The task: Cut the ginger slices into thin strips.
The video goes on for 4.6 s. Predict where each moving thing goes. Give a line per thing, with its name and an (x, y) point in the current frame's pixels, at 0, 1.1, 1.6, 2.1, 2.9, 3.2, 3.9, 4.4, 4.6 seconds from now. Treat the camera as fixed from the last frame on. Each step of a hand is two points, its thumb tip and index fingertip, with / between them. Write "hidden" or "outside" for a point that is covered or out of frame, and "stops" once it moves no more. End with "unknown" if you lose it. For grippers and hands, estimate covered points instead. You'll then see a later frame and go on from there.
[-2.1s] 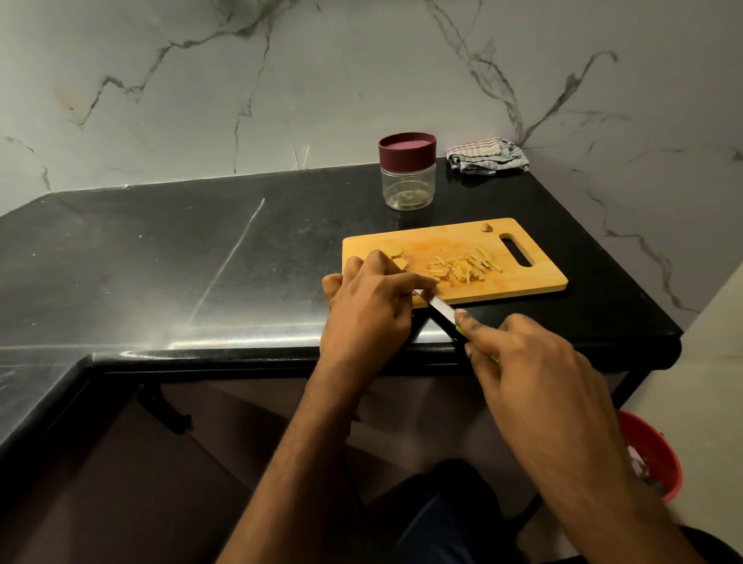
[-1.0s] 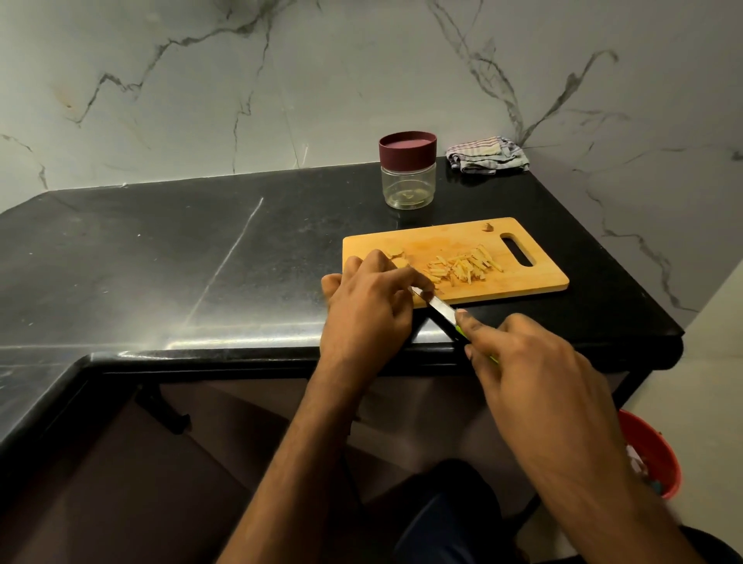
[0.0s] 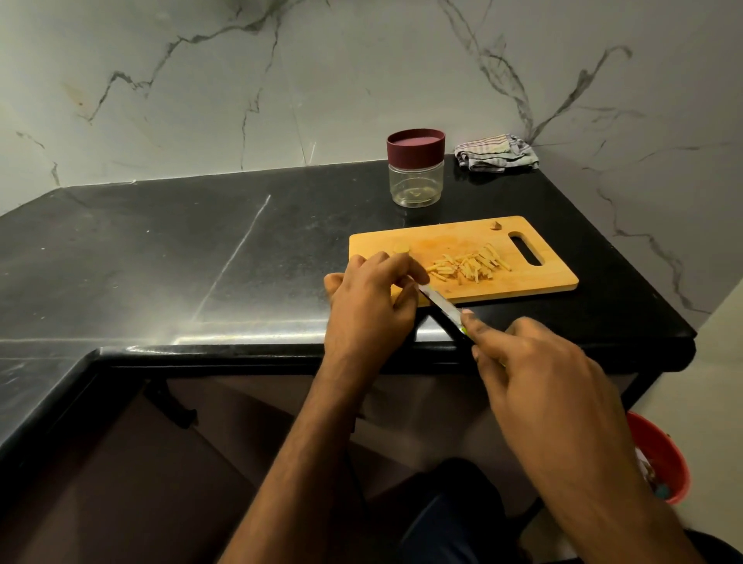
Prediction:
small knife with green handle: (461, 323) (449, 322) (462, 326) (458, 326) (464, 323) (474, 319) (480, 298) (468, 305) (462, 319)
small partly cut ginger slice: hidden (412, 281) (413, 281) (414, 280) (425, 280) (430, 280) (441, 269) hidden hidden
left hand: (413, 280)/(426, 271) (413, 282)/(401, 250) (420, 284)/(438, 258) (413, 280)/(404, 246) (410, 282)/(431, 277) (400, 276)/(422, 238) (407, 273)/(401, 230) (404, 272)/(392, 228) (391, 272)/(389, 232)
right hand: (472, 334)/(461, 277) (446, 337)/(436, 304) (462, 342)/(456, 291) (454, 342)/(448, 315) (471, 332)/(461, 283) (475, 340)/(470, 303) (485, 321)/(482, 284) (474, 324)/(470, 285) (471, 332)/(464, 288)

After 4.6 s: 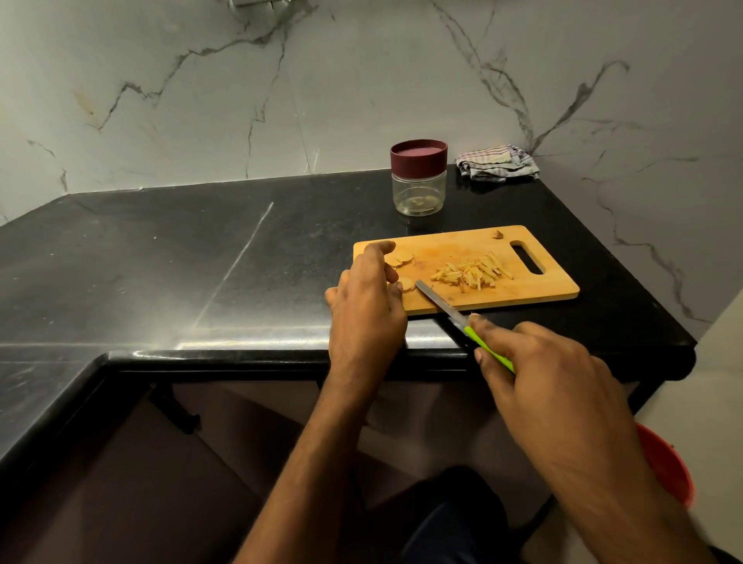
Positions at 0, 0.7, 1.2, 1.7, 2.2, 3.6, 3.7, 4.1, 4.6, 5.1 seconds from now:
small knife with green handle: (466, 327) (468, 331) (456, 325) (454, 328) (474, 321) (478, 326) (477, 328) (480, 328) (482, 336) (485, 335)
thin ginger slice: (405, 284) (410, 288) (399, 285) (399, 286) (403, 291) (409, 298) (411, 298) (420, 294) stops
left hand: (395, 280)/(393, 241) (397, 296)/(412, 226) (391, 271)/(378, 245) (384, 267)/(378, 244) (387, 280)/(395, 256) (394, 289)/(416, 268) (406, 295)/(415, 268) (418, 288)/(419, 278) (426, 287)/(424, 279) (423, 286)/(417, 280)
right hand: (474, 340)/(467, 296) (475, 343)/(466, 294) (462, 333)/(455, 290) (461, 335)/(451, 288) (482, 331)/(476, 291) (484, 340)/(476, 306) (483, 340)/(475, 305) (487, 340)/(481, 305) (485, 354)/(478, 315) (487, 349)/(483, 311)

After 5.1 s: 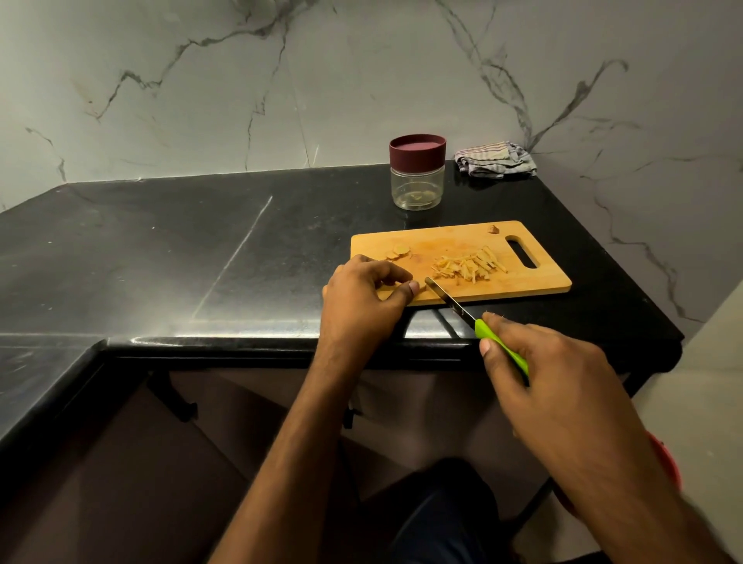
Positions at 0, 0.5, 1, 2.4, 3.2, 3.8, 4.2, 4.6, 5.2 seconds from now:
small knife with green handle: (477, 324) (471, 326) (468, 324) (460, 318) (465, 317) (460, 319) (462, 321) (462, 316) (448, 313)
left hand: (419, 278)/(414, 272) (419, 279)/(416, 279) (419, 279)/(416, 277) (420, 280)/(413, 272) (419, 280)/(418, 279) (419, 280)/(414, 280) (422, 281)/(432, 265) (418, 281)/(418, 282) (418, 281)/(418, 285)
right hand: (479, 338)/(477, 302) (473, 345)/(468, 303) (468, 340)/(465, 303) (466, 329)/(455, 290) (468, 337)/(462, 304) (467, 333)/(458, 289) (469, 338)/(460, 291) (465, 336)/(460, 299) (452, 333)/(444, 293)

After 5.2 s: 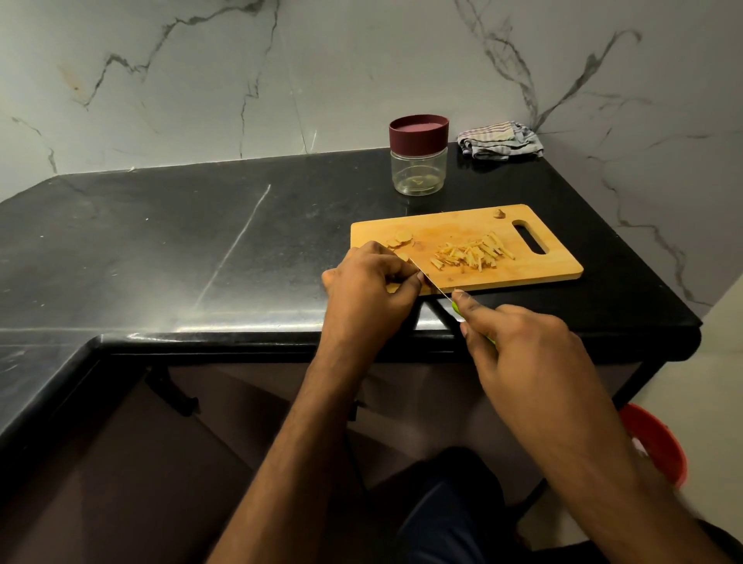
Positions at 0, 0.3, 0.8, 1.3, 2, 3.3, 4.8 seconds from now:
small knife with green handle: (454, 303) (469, 314) (471, 306) (462, 304) (451, 301) (465, 312) (461, 315)
left hand: (422, 270)/(422, 274) (422, 268)/(418, 263) (423, 270)/(418, 252) (422, 272)/(419, 268) (421, 273)/(418, 281) (423, 272)/(420, 276) (416, 269)/(412, 263)
right hand: (459, 324)/(449, 282) (480, 330)/(467, 285) (476, 328)/(468, 287) (469, 328)/(462, 285) (456, 316)/(448, 283) (471, 334)/(464, 298) (464, 334)/(456, 303)

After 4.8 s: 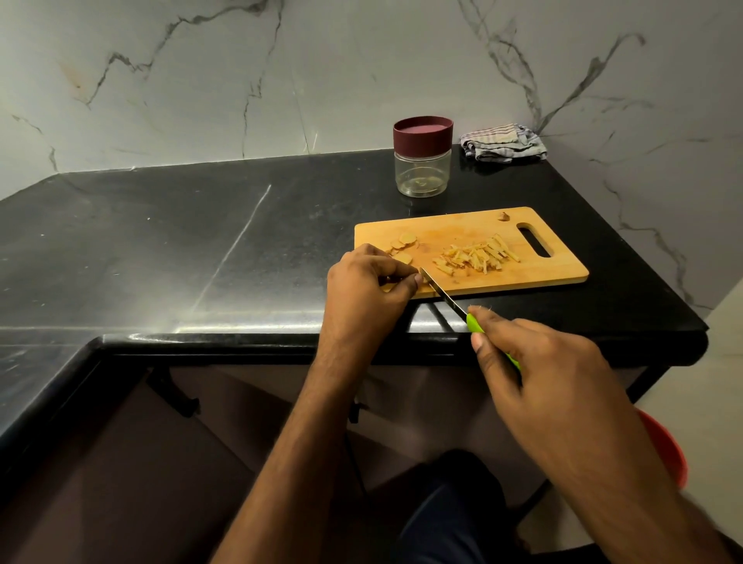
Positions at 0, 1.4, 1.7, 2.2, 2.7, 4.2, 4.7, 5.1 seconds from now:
small knife with green handle: (468, 319) (474, 314) (468, 313) (454, 307) (472, 317) (446, 309) (475, 303) (469, 313)
left hand: (421, 271)/(417, 266) (418, 272)/(420, 250) (419, 273)/(420, 273) (421, 273)/(420, 275) (420, 274)/(439, 254) (420, 274)/(417, 279) (419, 275)/(415, 268) (415, 273)/(411, 265)
right hand: (471, 338)/(462, 307) (482, 337)/(473, 291) (471, 330)/(466, 300) (457, 327)/(451, 294) (480, 336)/(466, 289) (449, 338)/(444, 293) (479, 337)/(477, 292) (468, 340)/(467, 294)

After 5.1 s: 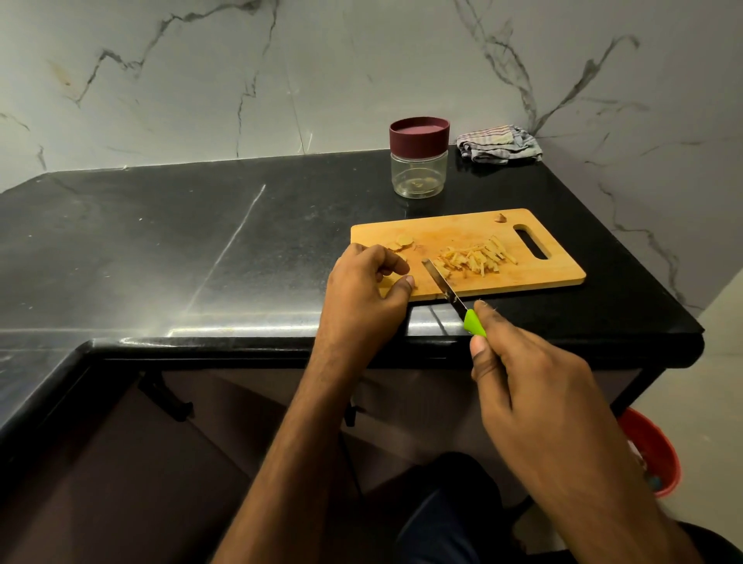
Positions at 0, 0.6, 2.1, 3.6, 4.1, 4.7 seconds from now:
small knife with green handle: (468, 316) (461, 322) (470, 315) (474, 321) (469, 310) (484, 294)
left hand: (413, 275)/(408, 267) (416, 273)/(411, 274) (402, 265)/(405, 267) (412, 269)/(437, 267) (378, 260)/(397, 243) (405, 259)/(396, 237)
right hand: (467, 344)/(465, 297) (461, 348)/(456, 298) (479, 339)/(470, 301) (487, 352)/(478, 304) (479, 338)/(476, 299) (492, 320)/(490, 282)

